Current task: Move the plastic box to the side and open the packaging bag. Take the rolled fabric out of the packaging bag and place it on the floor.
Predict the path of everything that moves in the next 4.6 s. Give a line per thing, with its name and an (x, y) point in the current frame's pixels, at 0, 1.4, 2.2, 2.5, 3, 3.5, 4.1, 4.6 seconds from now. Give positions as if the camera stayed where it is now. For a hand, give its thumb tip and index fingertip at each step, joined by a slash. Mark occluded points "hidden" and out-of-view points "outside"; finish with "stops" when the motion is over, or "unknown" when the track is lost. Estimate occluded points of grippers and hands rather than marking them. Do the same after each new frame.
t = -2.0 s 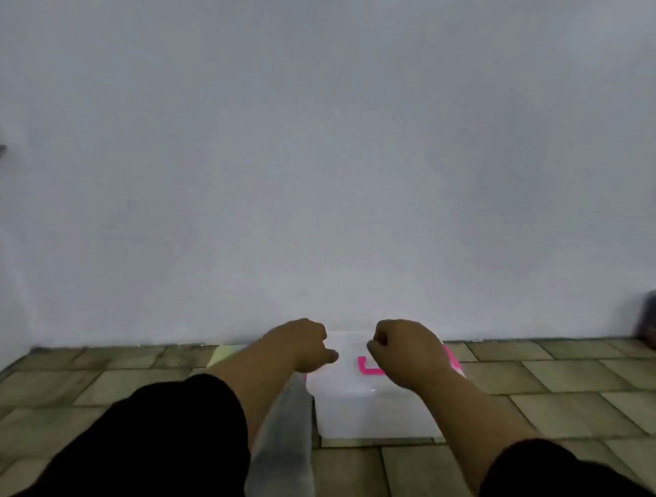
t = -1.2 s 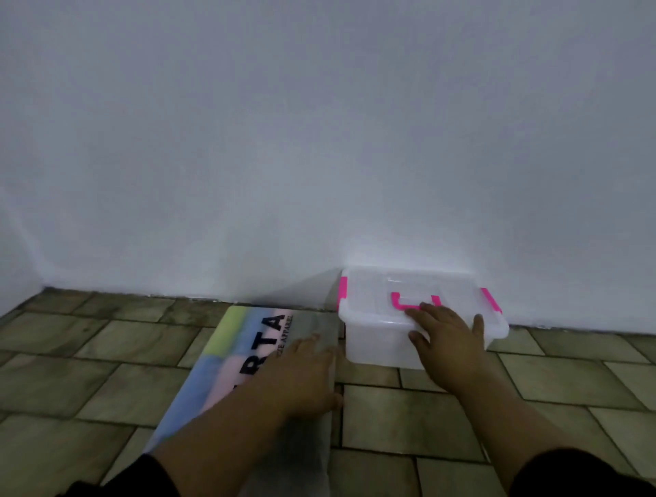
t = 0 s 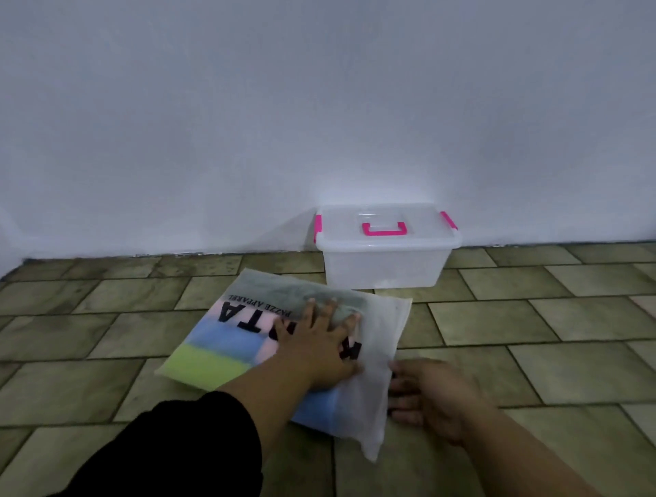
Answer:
frosted KURTA packaging bag: (292, 354) (288, 341) (283, 340) (287, 343) (278, 357) (259, 356) stops
red fabric roll: hidden hidden hidden (342, 338) (342, 338) (327, 338) (329, 333) (365, 329)
blue fabric roll: (313, 408) (307, 389) stops
pink fabric roll: (236, 313) (225, 322) stops
lime green fabric roll: (205, 369) (200, 382) stops
left hand: (362, 364)/(358, 308) (385, 405)/(381, 401) (371, 329)/(361, 295) (308, 319)/(326, 298) (334, 347)/(339, 306) (318, 341)/(317, 303) stops
right hand: (385, 367)/(378, 378) (396, 297)/(396, 301) (402, 335)/(398, 346) (385, 383)/(383, 348) (367, 379)/(364, 362) (332, 334)/(354, 329) (327, 337)/(333, 343) (394, 331)/(394, 327)

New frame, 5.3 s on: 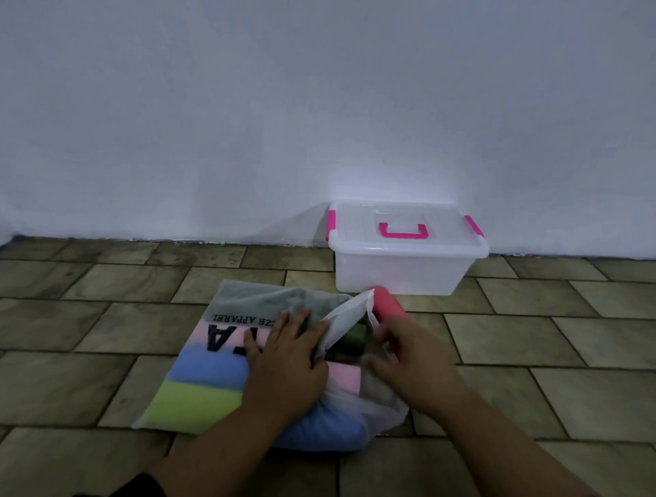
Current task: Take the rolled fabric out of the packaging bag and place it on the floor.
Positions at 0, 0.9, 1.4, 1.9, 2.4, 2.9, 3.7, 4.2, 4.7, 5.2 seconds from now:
frosted KURTA packaging bag: (269, 366) (270, 365) (266, 366) (265, 366) (270, 365) (269, 365) (262, 364) (264, 363) (272, 364) (290, 368)
pink fabric roll: (343, 378) (452, 310) (416, 326) stops
dark green fabric roll: (350, 339) (350, 339) (353, 340) (355, 350) (455, 313) (438, 314) (442, 319) stops
blue fabric roll: (321, 427) (321, 427) (321, 427) (321, 427) (321, 427) (321, 427) (344, 414) (361, 390) (482, 311) (508, 333)
left hand: (322, 354)/(324, 310) (322, 353)/(323, 311) (323, 352)/(323, 310) (323, 351)/(323, 309) (324, 350)/(324, 313) (338, 359)/(326, 312) (316, 398)/(330, 329) (336, 349)/(328, 314) (337, 356)/(326, 316) (352, 314)/(341, 294)
right hand: (363, 359)/(374, 340) (459, 325)/(470, 308) (363, 355)/(358, 334) (355, 368)/(363, 347) (458, 327)/(475, 322) (426, 323)/(451, 310) (344, 421)/(336, 379) (353, 400)/(341, 358) (487, 319)/(508, 307) (406, 330)/(408, 312)

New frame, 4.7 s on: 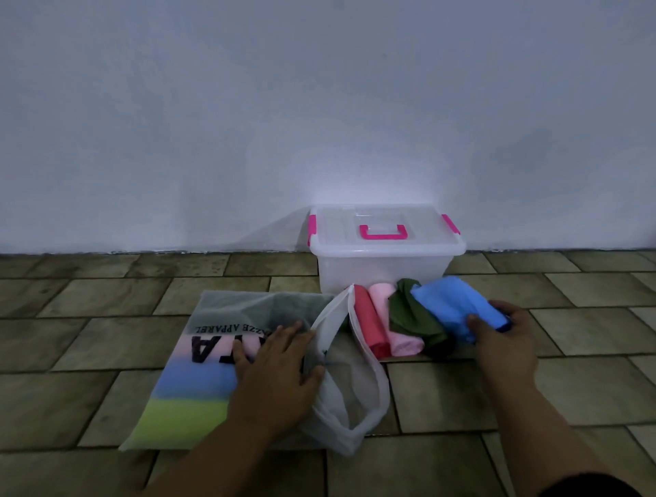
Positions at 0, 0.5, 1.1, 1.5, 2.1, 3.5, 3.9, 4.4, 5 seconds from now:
frosted KURTA packaging bag: (256, 371) (276, 374) (238, 387) (242, 385) (247, 395) (281, 372) (253, 382) (248, 383) (240, 383)
blue fabric roll: (459, 306) (479, 319) stops
dark green fabric roll: hidden hidden (321, 350) (414, 321) (440, 305) (447, 316) stops
pink fabric roll: (208, 347) (208, 347) (208, 347) (208, 347) (208, 347) (309, 378) (310, 404) stops
blue fabric roll: (195, 380) (195, 380) (195, 380) (195, 380) (195, 380) (242, 378) (250, 417) stops
lime green fabric roll: (179, 423) (179, 423) (179, 423) (179, 423) (179, 423) (191, 415) (151, 422) stops
left hand: (321, 359)/(310, 320) (336, 317)/(325, 297) (308, 340)/(305, 306) (310, 346)/(306, 307) (323, 361)/(309, 318) (207, 229)/(212, 241) (239, 280)/(201, 250) (296, 337)/(282, 310) (306, 357)/(292, 310)
right hand: (466, 314)/(485, 302) (388, 329)/(389, 311) (319, 358)/(323, 335) (435, 338)/(440, 314) (383, 344)/(407, 318) (355, 432)/(368, 370) (349, 438)/(369, 366) (349, 436)/(367, 367) (324, 375)/(328, 337)

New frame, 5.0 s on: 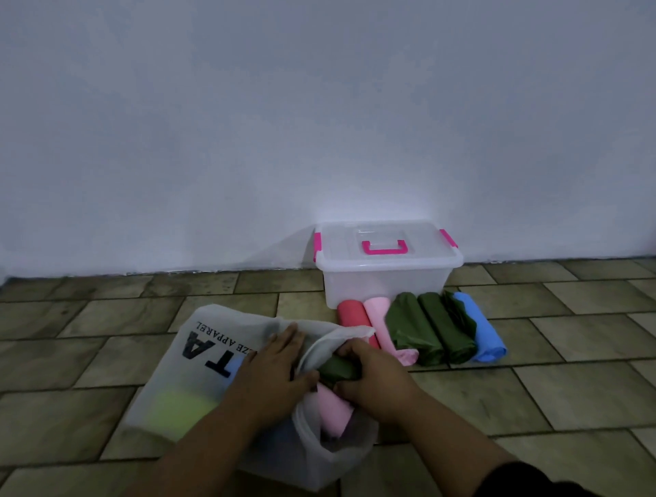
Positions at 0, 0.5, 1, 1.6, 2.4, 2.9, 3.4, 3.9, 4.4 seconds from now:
frosted KURTA packaging bag: (254, 395) (253, 391) (252, 393) (246, 396) (240, 411) (234, 399) (243, 404) (252, 412) (257, 412)
dark green fabric roll: (339, 369) (415, 318) (386, 320) (394, 317) stops
pink fabric roll: (331, 409) (331, 409) (331, 409) (390, 388) (414, 415) stops
dark green fabric roll: hidden (327, 353) (327, 353) (327, 353) (315, 358) (307, 361) (343, 351) (422, 304) (438, 314)
left hand: (316, 368)/(301, 323) (314, 352)/(302, 320) (305, 358)/(292, 326) (304, 362)/(289, 331) (329, 382)/(312, 322) (286, 340)/(288, 314) (285, 338)/(282, 319) (300, 350)/(291, 332) (188, 369)/(182, 376)
right hand: (334, 385)/(336, 349) (439, 323)/(447, 306) (374, 330)/(389, 310) (414, 401)/(403, 365) (341, 442)/(338, 389) (309, 372)/(310, 327) (354, 369)/(354, 341) (423, 321)/(449, 312) (331, 483)/(346, 420)

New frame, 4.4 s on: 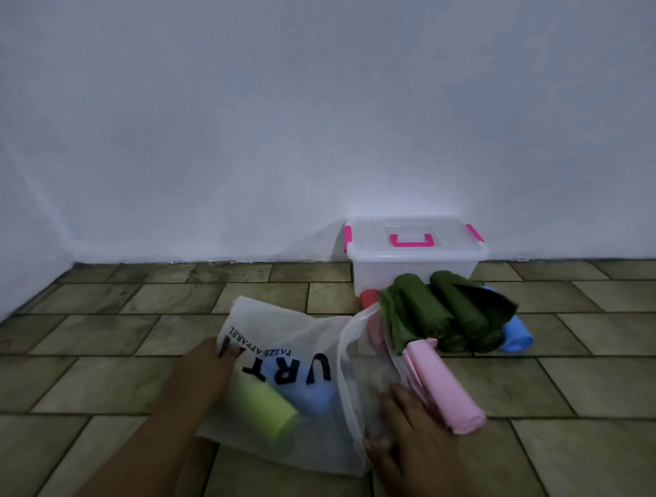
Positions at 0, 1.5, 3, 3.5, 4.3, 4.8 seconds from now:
frosted KURTA packaging bag: (292, 384) (275, 371) (288, 374) (253, 362) (266, 326) (285, 299)
blue fabric roll: (305, 391) (336, 365) (402, 361) stops
lime green fabric roll: (262, 406) (262, 406) (358, 395) (508, 375) (458, 374) (443, 383)
left hand: (234, 341)/(227, 348) (315, 369)/(293, 329) (326, 391)/(296, 348) (297, 343)/(258, 340) (319, 334)/(284, 323) (344, 287)/(318, 278)
right hand: (361, 445)/(374, 394) (335, 376)/(337, 342) (347, 419)/(341, 384) (507, 398)/(519, 378) (429, 397)/(449, 365) (473, 348)/(486, 331)

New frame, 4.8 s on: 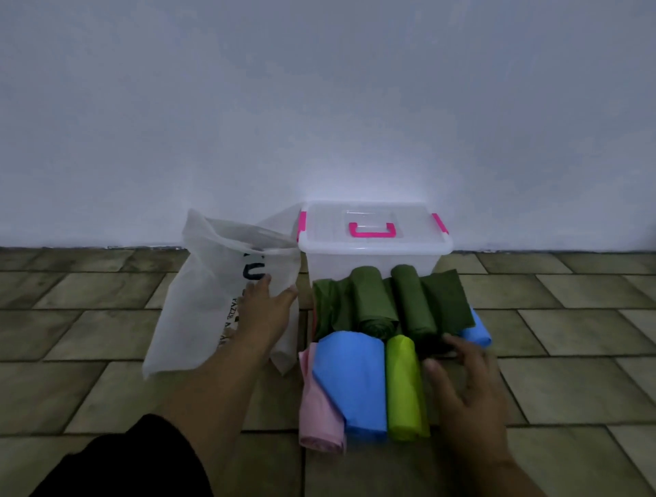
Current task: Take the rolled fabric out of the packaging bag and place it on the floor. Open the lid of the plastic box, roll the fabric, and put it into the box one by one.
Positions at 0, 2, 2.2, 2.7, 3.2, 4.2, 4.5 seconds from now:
box lid with pink handle: (373, 227) (373, 227) (353, 223) (417, 165) (467, 296) (472, 310) (472, 310)
frosted KURTA packaging bag: (226, 295) (190, 289) stops
pink fabric roll: (320, 405) (320, 405) (320, 405) (320, 405) (320, 405) (285, 366) (257, 356)
blue fabric roll: (353, 382) (353, 382) (353, 382) (353, 382) (353, 382) (334, 386) (300, 386)
lime green fabric roll: (405, 387) (405, 387) (405, 387) (405, 387) (405, 387) (393, 369) (392, 383)
left hand: (292, 282)/(266, 271) (271, 223)/(277, 229) (285, 229)/(268, 226) (314, 243)/(290, 230) (313, 243)/(288, 217) (346, 443)/(357, 410) (300, 451)/(316, 407)
right hand: (425, 357)/(440, 336) (400, 212)/(405, 207) (380, 253)/(377, 241) (443, 217)/(449, 207) (431, 300)/(433, 300) (404, 418)/(405, 366) (417, 419)/(402, 367)

